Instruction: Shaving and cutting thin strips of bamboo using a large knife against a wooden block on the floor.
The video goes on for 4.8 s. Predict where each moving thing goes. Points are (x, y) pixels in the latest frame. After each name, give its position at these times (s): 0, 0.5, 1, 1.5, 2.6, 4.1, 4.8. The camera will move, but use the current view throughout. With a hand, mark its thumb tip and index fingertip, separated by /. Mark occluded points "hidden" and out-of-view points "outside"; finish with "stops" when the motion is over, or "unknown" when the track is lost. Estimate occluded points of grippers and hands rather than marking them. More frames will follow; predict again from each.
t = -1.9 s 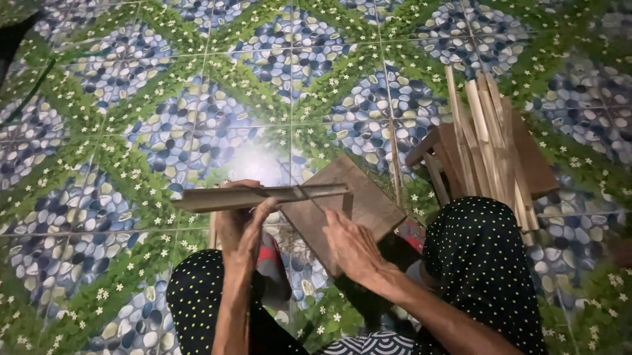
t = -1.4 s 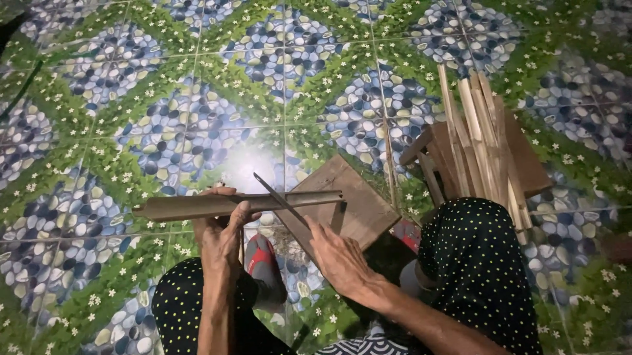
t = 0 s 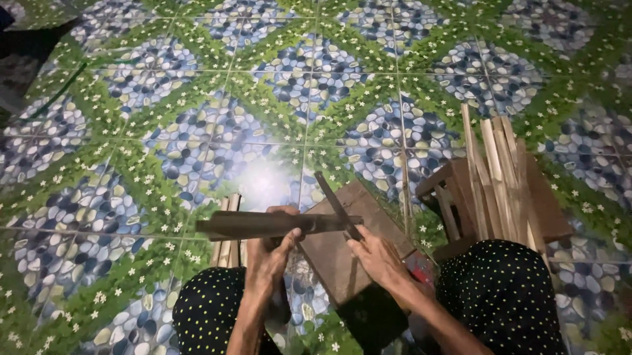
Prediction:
wide split bamboo strip: (278, 225) (250, 222) (246, 224) (244, 222) (265, 233) (276, 230) (270, 229)
large knife with orange handle: (354, 232) (362, 238) (365, 247) (399, 240) (369, 255) (337, 254) (356, 255)
left hand: (299, 231)/(296, 217) (271, 224)/(267, 212) (264, 224)/(257, 214) (264, 222)/(259, 210) (294, 226)/(284, 224) (299, 222)/(293, 222) (296, 231)/(289, 229)
right hand: (352, 243)/(349, 233) (360, 241)/(359, 248) (364, 252)/(373, 239) (390, 243)/(398, 234) (359, 238)/(357, 245) (331, 237)/(332, 253) (346, 237)/(347, 250)

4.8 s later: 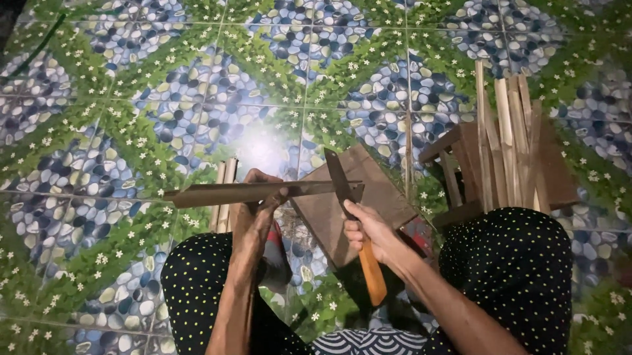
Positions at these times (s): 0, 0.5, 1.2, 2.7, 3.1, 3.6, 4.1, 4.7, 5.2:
wide split bamboo strip: (264, 191) (268, 196) (270, 201) (271, 196) (267, 192) (256, 185) stops
large knife with orange handle: (354, 219) (359, 219) (374, 217) (365, 222) (359, 222) (362, 222) (354, 224) (345, 221) (355, 216)
left hand: (292, 194)/(284, 192) (295, 191)/(287, 190) (299, 201)/(298, 196) (304, 190)/(298, 188) (297, 186)/(288, 185) (279, 185)/(266, 170) (278, 184)/(269, 172) (279, 184)/(268, 173) (281, 185)/(271, 178)
right hand: (344, 200)/(345, 214) (349, 199)/(351, 214) (367, 202)/(365, 213) (357, 205)/(356, 219) (349, 205)/(349, 220) (353, 205)/(351, 216) (343, 207)/(343, 220) (337, 205)/(338, 219) (345, 201)/(343, 211)

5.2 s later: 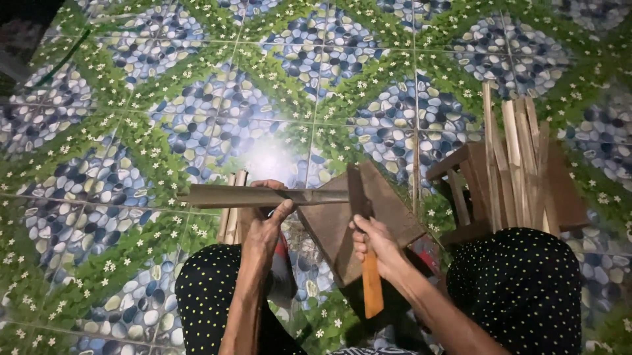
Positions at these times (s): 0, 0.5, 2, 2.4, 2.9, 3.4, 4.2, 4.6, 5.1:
wide split bamboo strip: (267, 197) (268, 195) (284, 189) (291, 194) (287, 195) (291, 197) (285, 197) (281, 198) (288, 203)
large knife with orange handle: (363, 232) (387, 235) (387, 235) (387, 232) (385, 233) (372, 232) (367, 239) (362, 243) (370, 237)
left hand: (293, 200)/(283, 192) (287, 189)/(292, 206) (292, 188)/(281, 177) (297, 193)/(289, 183) (294, 195)/(284, 185) (296, 196)/(285, 186) (293, 196)/(281, 187) (291, 196)/(277, 187) (300, 196)/(287, 189)
right hand: (353, 217)/(352, 226) (380, 224)/(376, 225) (382, 220)/(380, 224) (386, 217)/(385, 218) (380, 216)/(377, 223) (365, 211)/(363, 221) (358, 218)/(355, 227) (355, 222)/(352, 232) (361, 217)/(358, 228)

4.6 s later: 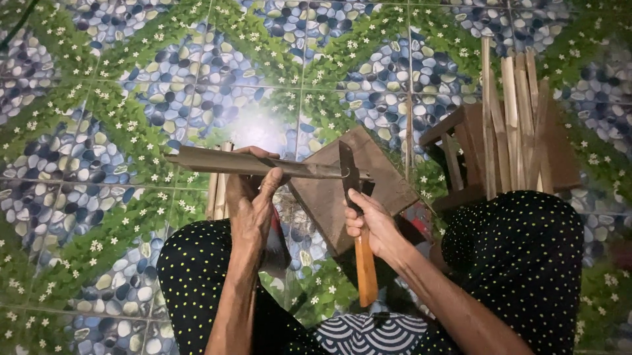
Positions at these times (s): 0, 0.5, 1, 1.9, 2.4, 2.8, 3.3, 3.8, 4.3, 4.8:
wide split bamboo strip: (268, 167) (276, 173) (282, 173) (299, 169) (300, 171) (294, 172) (298, 172) (292, 170) (288, 172) (287, 172)
large knife with orange handle: (357, 213) (364, 206) (357, 208) (357, 205) (357, 205) (363, 204) (369, 202) (351, 215) (361, 205) (358, 210)
left hand: (278, 165)/(262, 155) (288, 164)/(273, 157) (294, 169)/(279, 160) (303, 165)/(287, 158) (308, 167)/(291, 159) (303, 160)/(287, 159) (300, 167)/(294, 175) (295, 158)/(275, 156) (282, 162)/(264, 165) (281, 167)/(270, 177)
right hand: (349, 191)/(346, 202) (355, 187)/(352, 197) (349, 183)/(347, 196) (348, 182)/(345, 197) (346, 183)/(343, 197) (353, 182)/(350, 194) (362, 182)/(358, 193) (345, 191)/(343, 206) (356, 183)/(353, 196) (352, 187)/(350, 200)

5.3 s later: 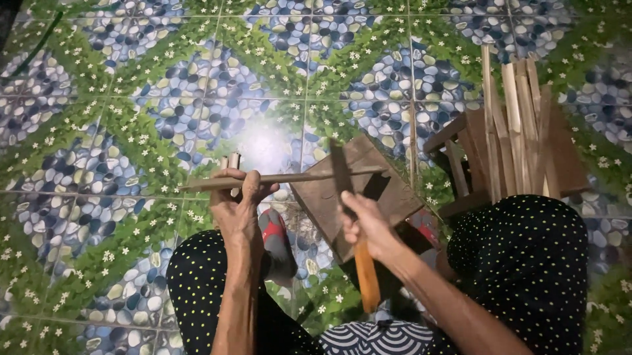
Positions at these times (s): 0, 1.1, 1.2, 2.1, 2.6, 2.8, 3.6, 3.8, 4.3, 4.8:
wide split bamboo strip: (285, 178) (304, 176) (303, 178) (316, 178) (314, 178) (317, 178) (316, 176) (317, 176) stops
large knife with orange handle: (352, 215) (364, 206) (372, 200) (368, 205) (356, 215) (366, 206) (358, 211) (360, 212) (357, 213) (344, 217)
left hand: (256, 166)/(245, 170) (274, 168)/(262, 177) (276, 169)/(265, 178) (287, 175)/(275, 180) (283, 175)/(271, 181) (293, 174)/(280, 180) (297, 174)/(281, 175) (296, 174)/(282, 174) (301, 174)/(285, 172) (309, 178)/(292, 169)
right hand: (346, 191)/(344, 205) (357, 186)/(354, 199) (363, 182)/(359, 195) (356, 187)/(353, 200) (348, 190)/(346, 203) (355, 186)/(352, 198) (350, 189)/(348, 203) (350, 189)/(348, 203) (349, 189)/(346, 204) (335, 193)/(334, 208)

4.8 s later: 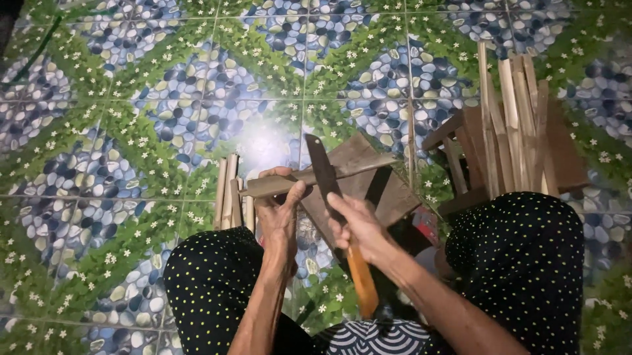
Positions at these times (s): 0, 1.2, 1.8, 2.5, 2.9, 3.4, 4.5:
wide split bamboo strip: (315, 177) (315, 172) (315, 169) (291, 178) (277, 186) (386, 112) (279, 198)
large knife with orange handle: (340, 217) (364, 197) (346, 208) (382, 201) (362, 187) (393, 192) (377, 208)
left hand: (301, 179)/(286, 171) (297, 178)/(288, 178) (293, 175)/(286, 178) (274, 183)/(266, 177) (278, 192)/(272, 186) (309, 182)/(308, 164) (314, 183)/(313, 178)
right hand: (330, 193)/(330, 209) (352, 176)/(348, 192) (337, 185)/(337, 201) (372, 179)/(370, 189) (341, 185)/(349, 187) (378, 160)/(386, 164) (369, 186)/(375, 183)

